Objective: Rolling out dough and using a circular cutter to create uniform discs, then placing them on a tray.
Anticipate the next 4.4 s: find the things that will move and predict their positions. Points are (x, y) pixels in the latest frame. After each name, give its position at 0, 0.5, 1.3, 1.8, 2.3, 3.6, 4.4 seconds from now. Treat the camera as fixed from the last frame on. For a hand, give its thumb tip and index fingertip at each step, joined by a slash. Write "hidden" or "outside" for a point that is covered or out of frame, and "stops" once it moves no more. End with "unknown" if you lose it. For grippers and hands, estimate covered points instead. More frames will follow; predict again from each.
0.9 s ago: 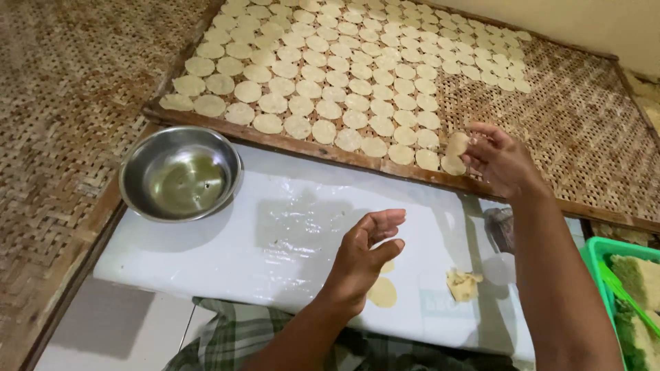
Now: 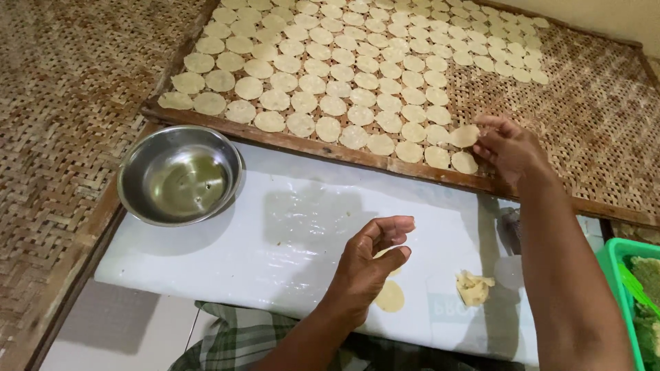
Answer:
thin round dough disc: (390, 262) (390, 262) (390, 262) (390, 262) (390, 262) (433, 228) (442, 233)
left hand: (409, 255)/(412, 225) (409, 254)/(412, 225) (409, 252)/(411, 224) (397, 233)/(399, 209) (384, 218)/(385, 194) (389, 229)/(402, 217) (412, 239)/(418, 224)
right hand: (483, 133)/(477, 124) (490, 137)/(481, 129) (485, 137)/(475, 130) (475, 147)/(469, 129) (407, 237)/(403, 220) (474, 235)/(460, 210) (466, 230)/(458, 205)

